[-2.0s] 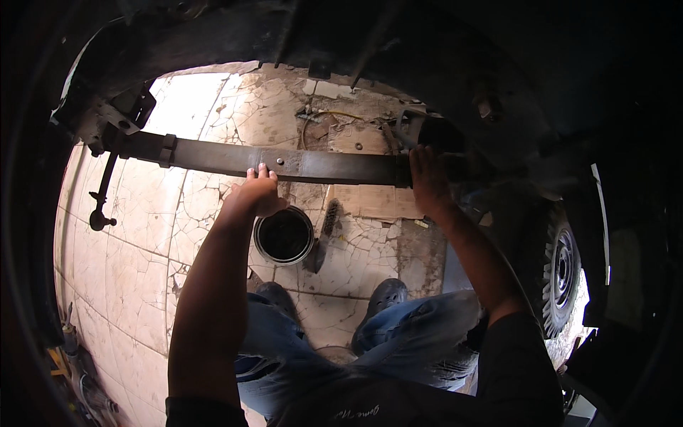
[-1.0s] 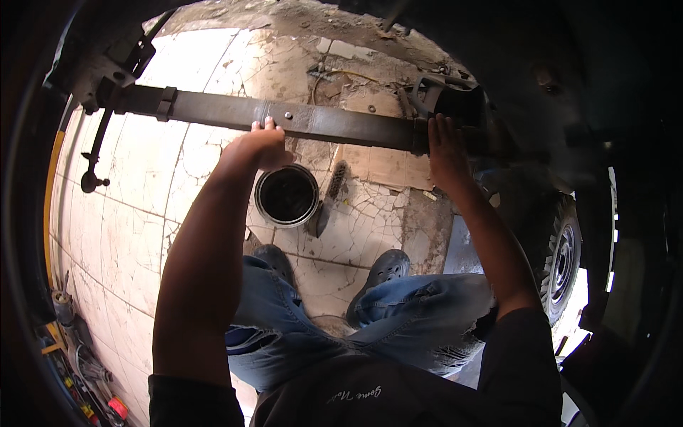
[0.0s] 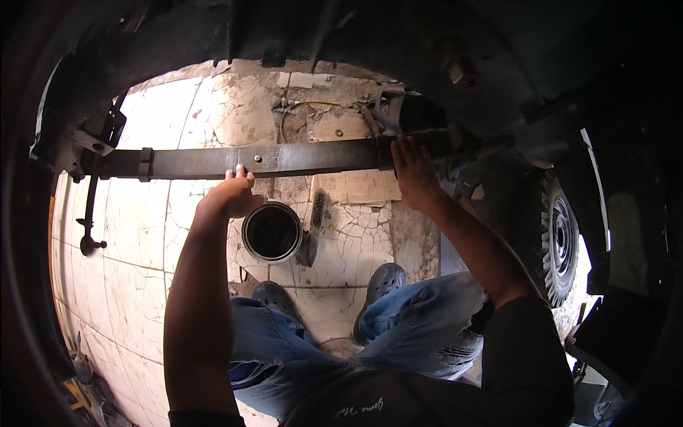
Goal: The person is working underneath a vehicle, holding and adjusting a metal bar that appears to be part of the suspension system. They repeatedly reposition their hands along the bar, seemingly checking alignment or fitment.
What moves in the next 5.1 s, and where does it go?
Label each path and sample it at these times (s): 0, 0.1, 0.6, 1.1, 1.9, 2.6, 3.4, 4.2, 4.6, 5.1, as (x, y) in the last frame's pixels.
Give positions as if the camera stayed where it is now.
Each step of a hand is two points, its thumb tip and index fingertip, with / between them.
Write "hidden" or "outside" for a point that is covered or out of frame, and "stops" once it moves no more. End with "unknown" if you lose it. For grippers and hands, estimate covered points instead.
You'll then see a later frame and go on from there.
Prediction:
right hand: (403, 177)/(397, 142) (400, 167)/(394, 132) (402, 178)/(396, 143) (405, 187)/(398, 150) (404, 172)/(396, 129) (404, 168)/(397, 137) (406, 177)/(398, 147) (402, 152)/(399, 127) (404, 155)/(398, 127) (410, 159)/(405, 129)

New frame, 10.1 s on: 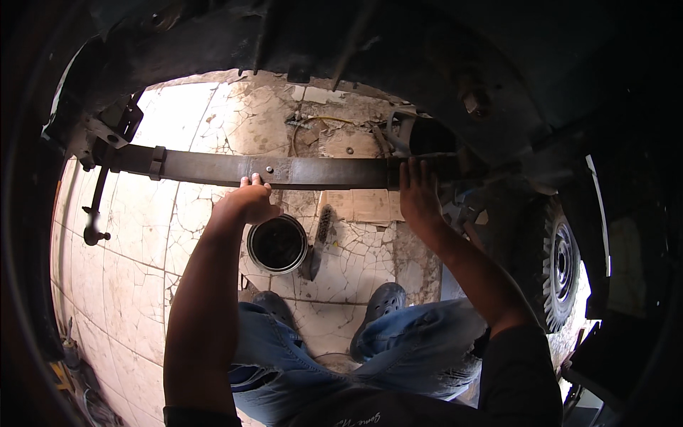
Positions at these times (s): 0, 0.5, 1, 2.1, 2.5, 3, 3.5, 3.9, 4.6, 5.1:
right hand: (407, 190)/(407, 164) (409, 191)/(409, 163) (416, 180)/(410, 158) (407, 179)/(405, 152) (411, 189)/(410, 161) (410, 194)/(406, 168) (408, 184)/(405, 157) (410, 179)/(407, 153) stops

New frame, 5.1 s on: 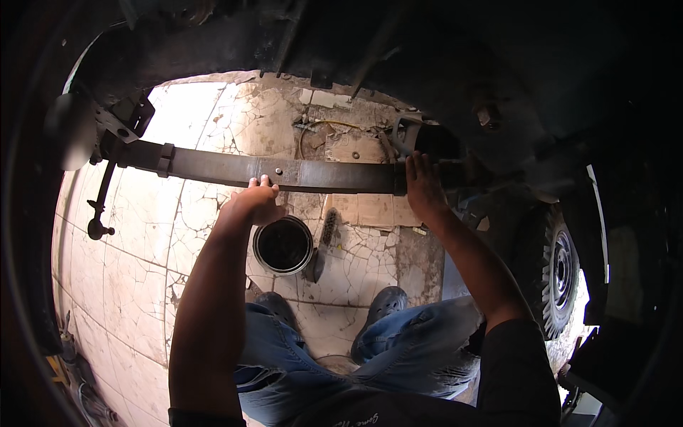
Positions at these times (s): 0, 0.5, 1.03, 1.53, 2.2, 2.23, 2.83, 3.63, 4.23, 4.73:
left hand: (286, 214)/(272, 188) (286, 214)/(272, 187) (283, 212)/(273, 181) (284, 213)/(272, 184) (296, 208)/(286, 180) (295, 209)/(285, 181) (286, 210)/(276, 181) (283, 211)/(272, 184) unknown
right hand: (414, 183)/(413, 157) (414, 184)/(413, 159) (412, 191)/(411, 166) (412, 198)/(412, 171) (443, 207)/(437, 177) (442, 208)/(434, 180) (426, 195)/(420, 163) (412, 188)/(412, 161) (413, 183)/(412, 159) (416, 196)/(414, 171)

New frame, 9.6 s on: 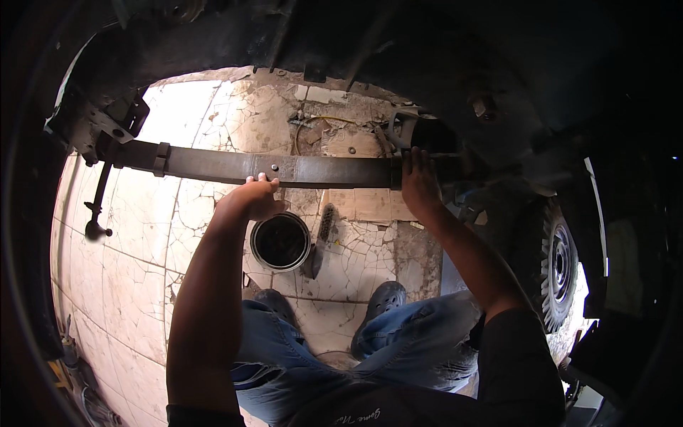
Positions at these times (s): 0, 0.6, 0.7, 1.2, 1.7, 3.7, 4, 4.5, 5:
right hand: (408, 179)/(410, 153) (408, 176)/(409, 152) (408, 182)/(409, 157) (409, 183)/(410, 156) (406, 183)/(409, 157) (409, 187)/(412, 160) (407, 197)/(410, 169) (410, 190)/(411, 164) (409, 185)/(410, 160)

